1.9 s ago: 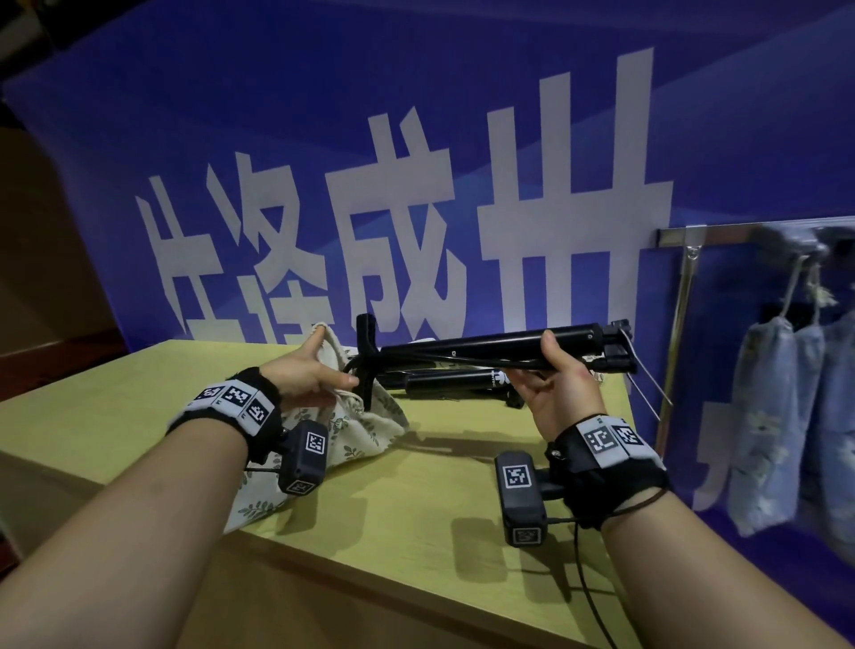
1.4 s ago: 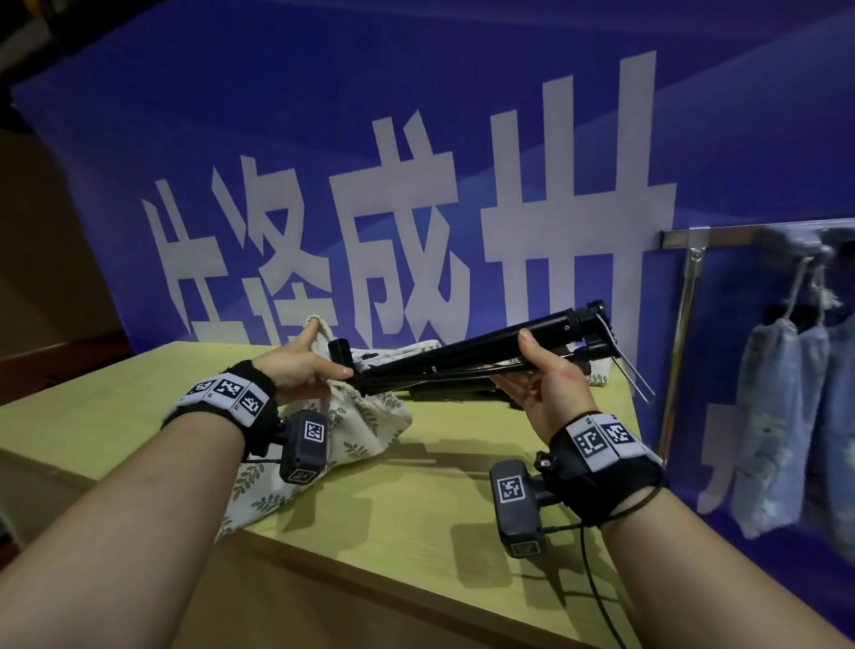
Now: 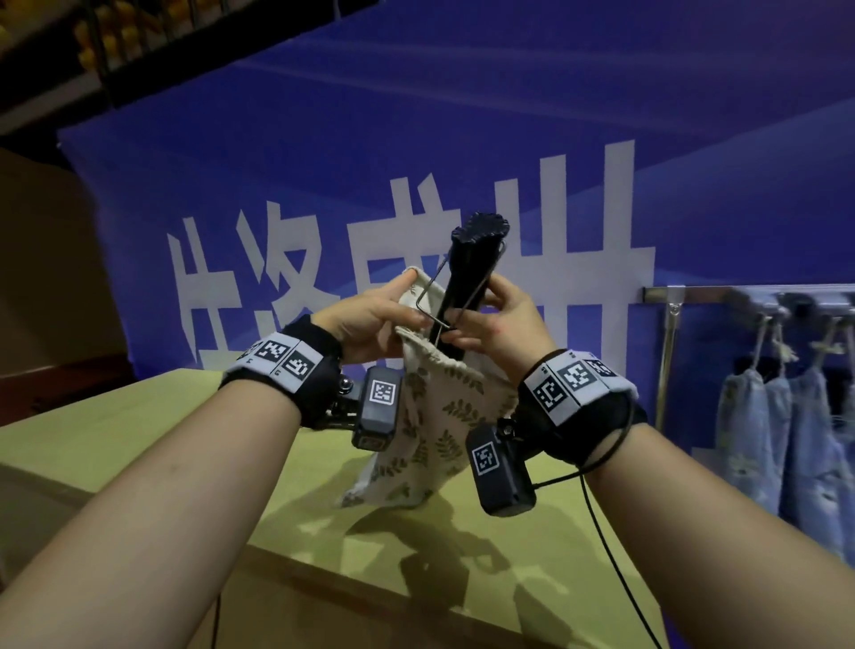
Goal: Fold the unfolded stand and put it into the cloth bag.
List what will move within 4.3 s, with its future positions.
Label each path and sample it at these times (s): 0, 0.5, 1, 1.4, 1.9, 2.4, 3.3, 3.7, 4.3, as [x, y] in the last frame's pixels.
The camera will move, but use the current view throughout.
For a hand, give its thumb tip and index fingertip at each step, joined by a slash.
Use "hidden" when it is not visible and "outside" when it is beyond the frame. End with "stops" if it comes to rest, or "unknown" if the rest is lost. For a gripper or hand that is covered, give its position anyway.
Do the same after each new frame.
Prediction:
black folding stand (pump-like): [465, 284] [478, 271] [468, 271] [459, 289] [452, 297] [442, 310] [450, 289] [465, 282] [499, 284]
white leaf-print cloth bag: [434, 422] [425, 429] [425, 438] [429, 442] [427, 431] [430, 424] [447, 431] [468, 430] [483, 432]
left hand: [432, 328]/[450, 288] [423, 324]/[430, 286] [430, 316]/[443, 288] [427, 306]/[445, 294] [433, 276]/[451, 294] [423, 274]/[441, 303] [422, 259]/[433, 279] [444, 256]/[451, 279] [485, 254]/[490, 276]
right hand: [444, 313]/[453, 277] [467, 304]/[466, 273] [437, 284]/[450, 275] [426, 320]/[437, 303] [448, 342]/[438, 325] [491, 301]/[492, 325] [504, 281]/[504, 270] [516, 305]/[505, 293] [560, 253]/[561, 267]

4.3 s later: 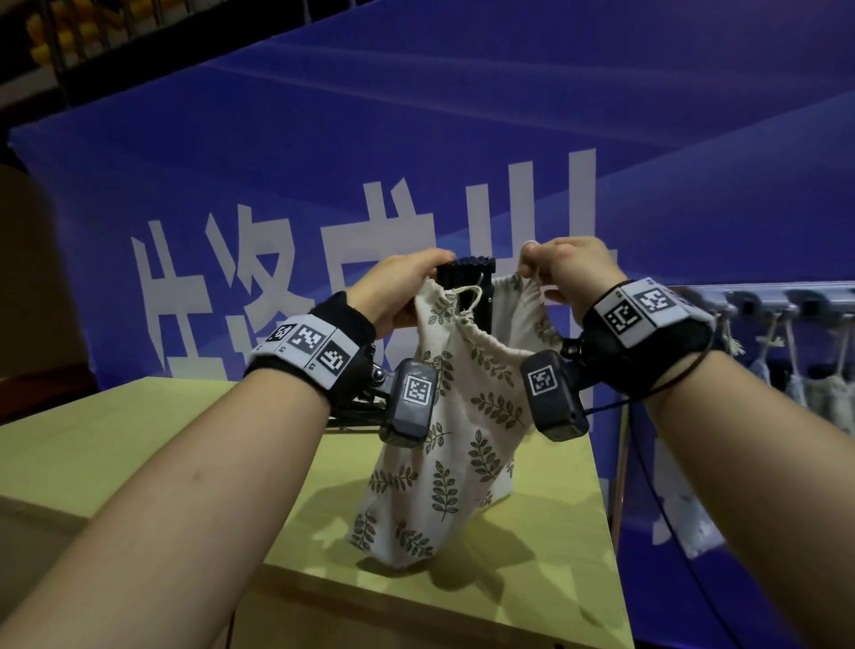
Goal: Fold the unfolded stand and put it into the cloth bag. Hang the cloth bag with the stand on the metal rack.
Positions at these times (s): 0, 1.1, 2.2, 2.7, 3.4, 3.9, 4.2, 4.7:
black folding stand (pump-like): [468, 285] [498, 275] hidden hidden hidden hidden hidden hidden
white leaf-print cloth bag: [454, 428] [477, 427] [495, 388] [521, 400] [569, 400] [556, 406] [548, 406] [546, 415]
left hand: [453, 256]/[459, 278] [484, 263]/[479, 277] [536, 248]/[529, 272] [562, 260]/[550, 278] [639, 292]/[605, 311] [619, 305]/[586, 321] [609, 306]/[577, 321] [608, 328]/[580, 338]
right hand: [524, 255]/[525, 268] [522, 275]/[538, 269] [562, 210]/[552, 192] [577, 249]/[570, 248] [657, 242]/[641, 234] [659, 243]/[646, 220] [643, 259]/[622, 251] [664, 258]/[626, 248]

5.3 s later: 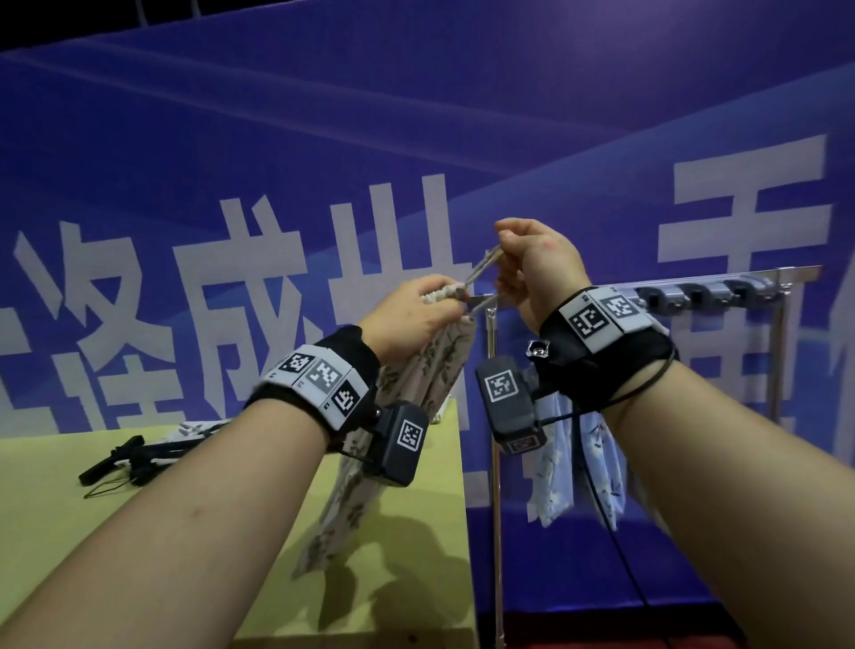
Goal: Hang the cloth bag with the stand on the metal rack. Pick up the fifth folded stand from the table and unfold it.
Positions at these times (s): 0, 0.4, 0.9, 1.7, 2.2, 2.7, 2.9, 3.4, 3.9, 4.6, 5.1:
white leaf-print cloth bag: [407, 395] [521, 336] [653, 442] [669, 457] [714, 459] [697, 405] [678, 392] [678, 419] [676, 446] hidden hidden
black folding stand (pump-like): [174, 451] [174, 451] [174, 451] [174, 451] [174, 451] [174, 451] [174, 451] [174, 451] [174, 451] [174, 451] [281, 436]
left hand: [463, 305]/[472, 302] [551, 235]/[549, 235] [613, 315]/[621, 310] [653, 320]/[661, 326] [708, 333]/[714, 338] [682, 299]/[677, 307] [668, 298]/[664, 305] [661, 317]/[653, 298] [552, 293]/[541, 294] [268, 414]/[275, 425] [258, 433]/[264, 440]
right hand: [502, 238]/[492, 227] [602, 198]/[605, 183] [637, 275]/[634, 260] [677, 337]/[672, 335] [732, 313]/[725, 325] [704, 296]/[699, 306] [694, 295]/[690, 305] [683, 318]/[678, 323] [573, 308]/[574, 312] [347, 423]/[351, 426] [369, 410]/[371, 419]

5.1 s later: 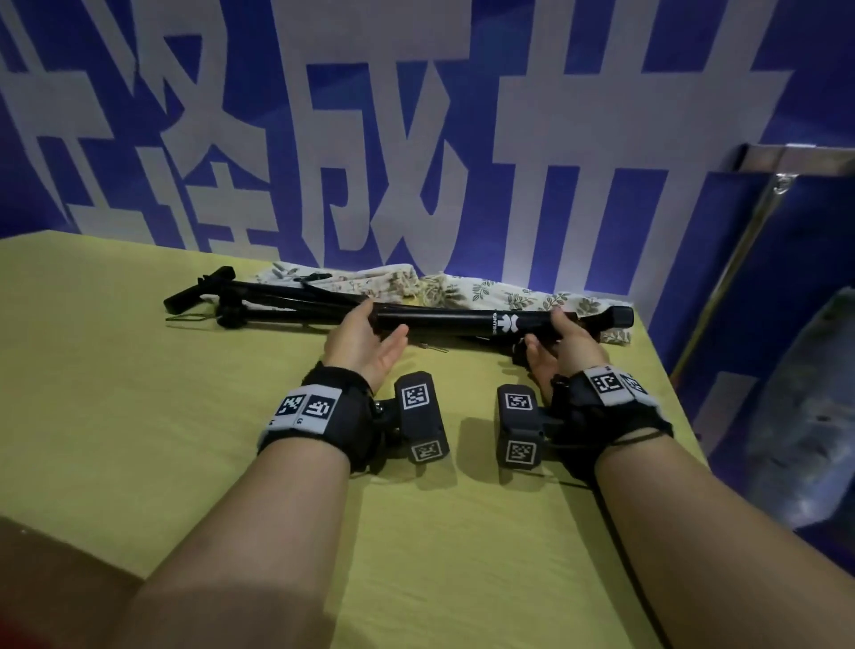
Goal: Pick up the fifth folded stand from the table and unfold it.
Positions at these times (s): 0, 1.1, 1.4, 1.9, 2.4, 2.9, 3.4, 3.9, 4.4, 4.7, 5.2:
black folding stand (pump-like): [421, 320] [482, 299] [485, 301] [484, 311] [488, 309] [490, 311] [488, 308] [491, 305] [496, 298] [502, 294] [514, 296]
left hand: [378, 303]/[381, 312] [332, 265]/[282, 298] [326, 263]/[234, 298] [306, 276]/[262, 288] [237, 275]/[238, 288] [255, 265]/[246, 291] [260, 269]/[245, 281] [258, 267]/[244, 284] [279, 266]/[274, 278] [297, 261]/[289, 273] [319, 261]/[311, 262]
right hand: [544, 307]/[542, 321] [571, 289]/[562, 304] [577, 290]/[569, 310] [564, 302]/[563, 308] [574, 299]/[575, 319] [585, 303]/[574, 315] [580, 293]/[570, 312] [586, 302]/[568, 315] [562, 294]/[551, 302] [547, 293]/[538, 297] [554, 290]/[548, 297]

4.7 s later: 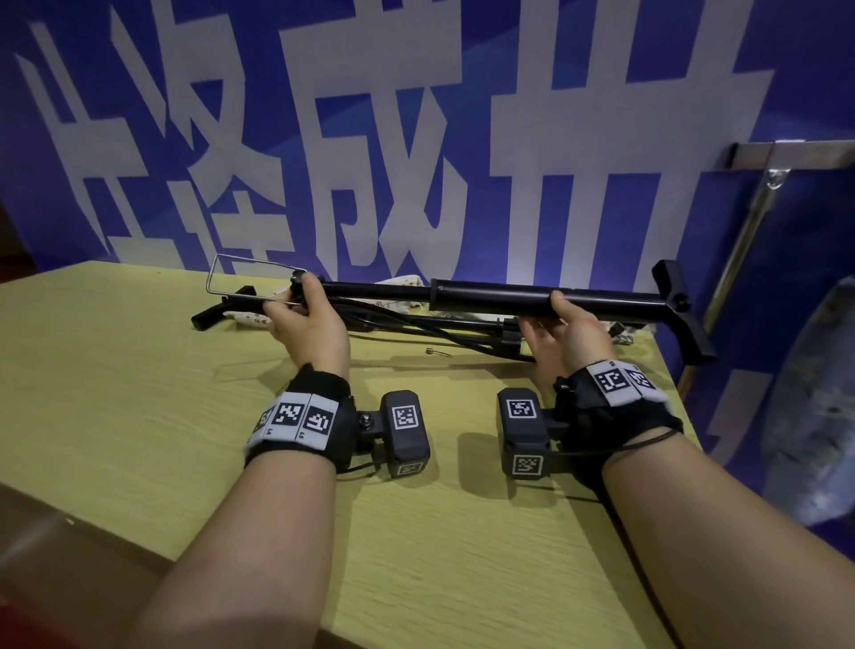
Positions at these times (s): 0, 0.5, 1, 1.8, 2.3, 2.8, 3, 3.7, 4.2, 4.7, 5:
black folding stand (pump-like): [494, 297] [505, 298] [516, 295] [517, 298] [485, 304] [422, 290] [418, 294] [408, 296] [417, 299] [343, 314] [345, 313]
left hand: [305, 274]/[299, 287] [325, 274]/[319, 276] [358, 272]/[353, 276] [394, 277]/[391, 281] [439, 295]/[446, 296] [383, 286]/[384, 285] [374, 288]/[376, 290] [364, 290]/[366, 295] [357, 290]/[363, 293] [418, 308]/[412, 305] [418, 308]/[412, 302]
right hand: [542, 295]/[535, 300] [548, 292]/[545, 299] [543, 290]/[541, 297] [514, 292]/[511, 305] [485, 300]/[479, 305] [501, 308]/[490, 311] [499, 309]/[490, 329] [528, 309]/[525, 308] [536, 296]/[534, 301] [474, 317]/[475, 334] [491, 314]/[487, 320]

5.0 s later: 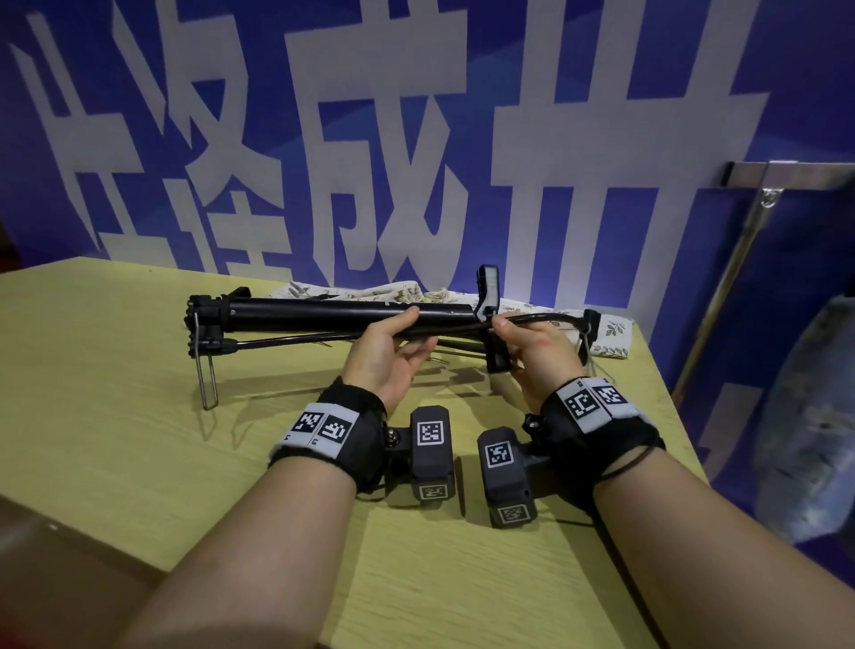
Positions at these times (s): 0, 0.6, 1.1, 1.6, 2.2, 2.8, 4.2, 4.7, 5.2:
black folding stand (pump-like): [345, 317] [355, 314] [355, 314] [357, 315] [345, 332] [347, 386] [247, 367] stops
left hand: [419, 314]/[412, 307] [422, 318]/[419, 305] [421, 319]/[421, 308] [419, 320]/[419, 309] [380, 328]/[373, 330] [397, 278]/[401, 286] [376, 297]/[381, 301] [384, 299]/[390, 303] [395, 300]/[398, 305]
right hand: [492, 322]/[487, 328] [510, 317]/[506, 329] [508, 321]/[504, 325] [505, 325]/[502, 327] [573, 291]/[537, 317] [443, 319]/[431, 316] [447, 339]/[450, 331] [426, 361]/[430, 350] [429, 339]/[431, 340]

